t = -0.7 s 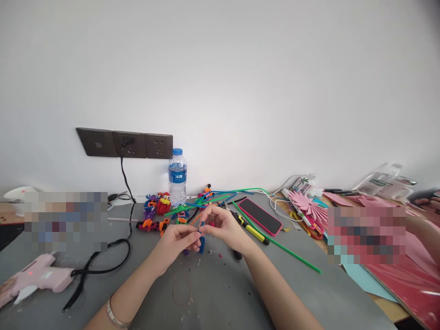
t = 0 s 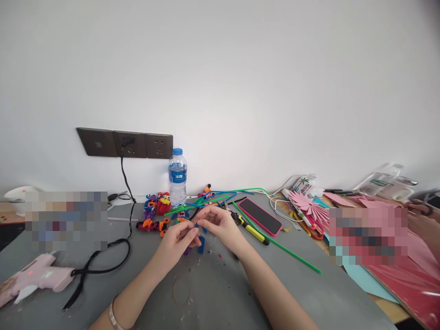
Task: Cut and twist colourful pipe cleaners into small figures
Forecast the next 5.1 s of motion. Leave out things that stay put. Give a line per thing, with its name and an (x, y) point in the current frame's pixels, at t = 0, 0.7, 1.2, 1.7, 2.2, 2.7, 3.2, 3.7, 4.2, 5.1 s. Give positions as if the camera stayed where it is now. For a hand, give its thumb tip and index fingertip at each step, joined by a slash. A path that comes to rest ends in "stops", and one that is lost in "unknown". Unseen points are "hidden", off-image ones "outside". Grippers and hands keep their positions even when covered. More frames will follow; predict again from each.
small folded blue pipe cleaner piece: (196, 225) (189, 220) (193, 224) (194, 223) (195, 223) (190, 227) (187, 223) (186, 219) (191, 222) (191, 224)
small bent blue pipe cleaner piece: (201, 244) (201, 244) (201, 244) (201, 244) (201, 244) (201, 244) (204, 243) (202, 226) (194, 223) (195, 226)
left hand: (199, 228)/(197, 237) (192, 224)/(188, 234) (193, 227)/(191, 239) (194, 226)/(195, 232) (192, 227)/(193, 222) (189, 226)/(192, 227) (190, 226)/(189, 225) (190, 224)/(190, 217) (196, 229)/(193, 226) (196, 229)/(192, 232)
right hand: (198, 221)/(199, 219) (195, 223)/(190, 219) (197, 224)/(195, 225) (199, 220)/(199, 225) (197, 221)/(198, 225) (201, 225)/(200, 225) (204, 250)/(201, 245) (204, 227)/(204, 229) (194, 226)/(198, 224) (195, 223)/(199, 228)

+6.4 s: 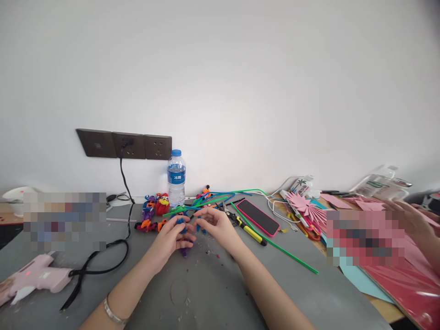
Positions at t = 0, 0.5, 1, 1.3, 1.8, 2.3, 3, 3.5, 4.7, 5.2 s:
small folded blue pipe cleaner piece: (180, 222) (184, 229) (157, 213) (175, 219) (198, 227) (195, 232) stops
small bent blue pipe cleaner piece: (184, 229) (188, 232) (161, 219) (179, 223) (201, 230) stops
long blue pipe cleaner: (219, 199) (211, 207) (209, 192) (220, 188) (217, 191) (209, 202) (191, 224) (142, 191) (208, 242) (204, 254)
orange pipe cleaner: (193, 226) (193, 226) (198, 222) (209, 221) (220, 236) (216, 251) (210, 254) (210, 246) (215, 257) (215, 257)
left hand: (187, 221)/(189, 220) (184, 219)/(195, 221) (168, 218)/(164, 214) (183, 221)/(182, 214) (189, 225)/(192, 214) (196, 229)/(201, 223) (193, 224)/(194, 223) (123, 193)/(121, 194) (183, 214)/(188, 214) (190, 221)/(200, 225)
right hand: (197, 220)/(195, 218) (207, 208)/(203, 210) (215, 205)/(205, 196) (225, 201)/(216, 186) (221, 203)/(211, 193) (210, 209)/(210, 206) (208, 219)/(198, 220) (212, 212)/(205, 209) (211, 202)/(203, 220) (195, 226)/(196, 252)

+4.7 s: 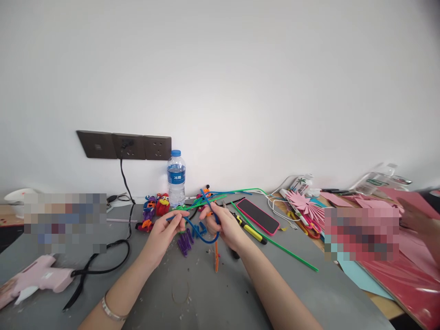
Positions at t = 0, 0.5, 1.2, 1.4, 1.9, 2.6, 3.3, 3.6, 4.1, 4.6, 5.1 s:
long blue pipe cleaner: (208, 241) (205, 253) (199, 254) (204, 262) (202, 252) (204, 261) (203, 260) (204, 261) (195, 274) (186, 223) (176, 220)
left hand: (184, 214)/(188, 214) (191, 221)/(200, 224) (178, 211)/(175, 217) (187, 215)/(184, 222) (185, 216)/(180, 224) (187, 217)/(185, 222) (187, 219)/(182, 226) (187, 221)/(182, 227) (190, 223)/(184, 235) (173, 210)/(166, 224) (157, 201)/(150, 216)
right hand: (211, 202)/(203, 219) (195, 225)/(197, 251) (200, 211)/(197, 224) (195, 219)/(195, 234) (192, 223)/(200, 237) (190, 232)/(201, 243) (191, 235)/(207, 243) (191, 234)/(207, 243) (186, 238)/(192, 244) (192, 231)/(200, 244) (193, 234)/(205, 243)

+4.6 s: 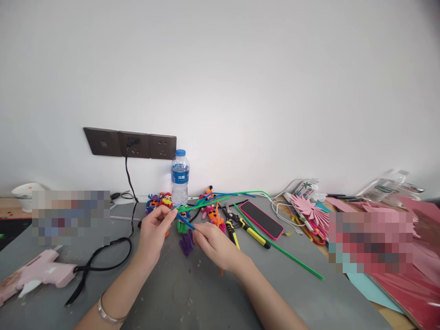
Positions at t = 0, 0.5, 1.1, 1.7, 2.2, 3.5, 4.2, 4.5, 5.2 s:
long blue pipe cleaner: (188, 224) (179, 220) (177, 216) (194, 209) (195, 238) (191, 218) (184, 211) stops
yellow and black wire cutters: (242, 230) (242, 230) (242, 230) (242, 230) (242, 230) (235, 232) (235, 217) (221, 240) (219, 237)
left hand: (176, 210)/(169, 223) (160, 200)/(153, 215) (158, 198)/(149, 211) (176, 206)/(170, 212) (200, 237)/(204, 244) (194, 220)/(185, 234) (184, 213)/(183, 224) stops
right hand: (194, 231)/(202, 245) (196, 234)/(207, 245) (194, 229)/(207, 244) (206, 212)/(205, 203) (200, 217)/(196, 227) (228, 229)/(239, 215) (238, 195)/(217, 201) (216, 207)/(197, 224) (215, 207)/(198, 222)

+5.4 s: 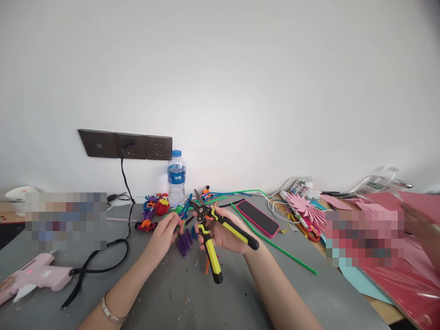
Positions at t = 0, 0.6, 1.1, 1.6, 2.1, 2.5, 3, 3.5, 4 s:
long blue pipe cleaner: (185, 209) (190, 211) (191, 211) (191, 212) (189, 206) (186, 212) (205, 216) (219, 210) (219, 207)
cut length of blue pipe cleaner: hidden hidden hidden hidden (186, 204) (180, 210) (185, 213) (194, 215) (194, 238)
yellow and black wire cutters: (214, 231) (215, 236) (214, 235) (214, 236) (235, 224) (228, 234) (244, 232) stops
left hand: (182, 214)/(180, 227) (183, 223)/(179, 233) (186, 224)/(183, 230) (184, 222)/(182, 231) (179, 217)/(178, 225) (185, 220)/(189, 217) (188, 223)/(192, 220) (188, 241)/(202, 234) (186, 237)/(195, 235)
right hand: (214, 204)/(196, 216) (208, 211)/(197, 218) (203, 216)/(198, 219) (201, 217)/(199, 220) (223, 202)/(226, 205) (224, 214)/(229, 208) (203, 209)/(202, 222) (218, 198)/(218, 202) (219, 198)/(213, 198)

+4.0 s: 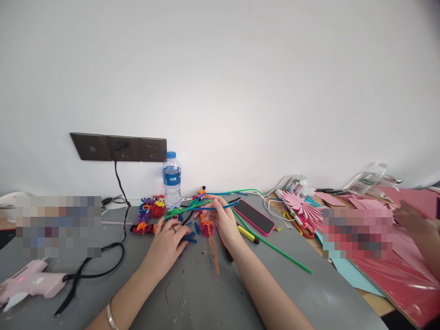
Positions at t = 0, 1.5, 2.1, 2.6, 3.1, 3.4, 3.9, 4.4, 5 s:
long blue pipe cleaner: (214, 208) (207, 217) (204, 217) (207, 217) (208, 220) (208, 222) (207, 227) (206, 229) (205, 224)
left hand: (182, 238)/(191, 237) (184, 224)/(178, 221) (182, 225)/(181, 220) (183, 227)/(185, 227) (184, 229)/(184, 232) (185, 229)/(184, 230) (186, 226)/(184, 222) (182, 220)/(181, 218) (187, 225)/(185, 223)
right hand: (214, 198)/(209, 199) (194, 216)/(197, 218) (194, 217)/(200, 221) (194, 218)/(199, 220) (194, 228)/(196, 228) (192, 229)/(197, 227) (188, 229)/(196, 230) (187, 230)/(190, 228) (189, 233)/(190, 235)

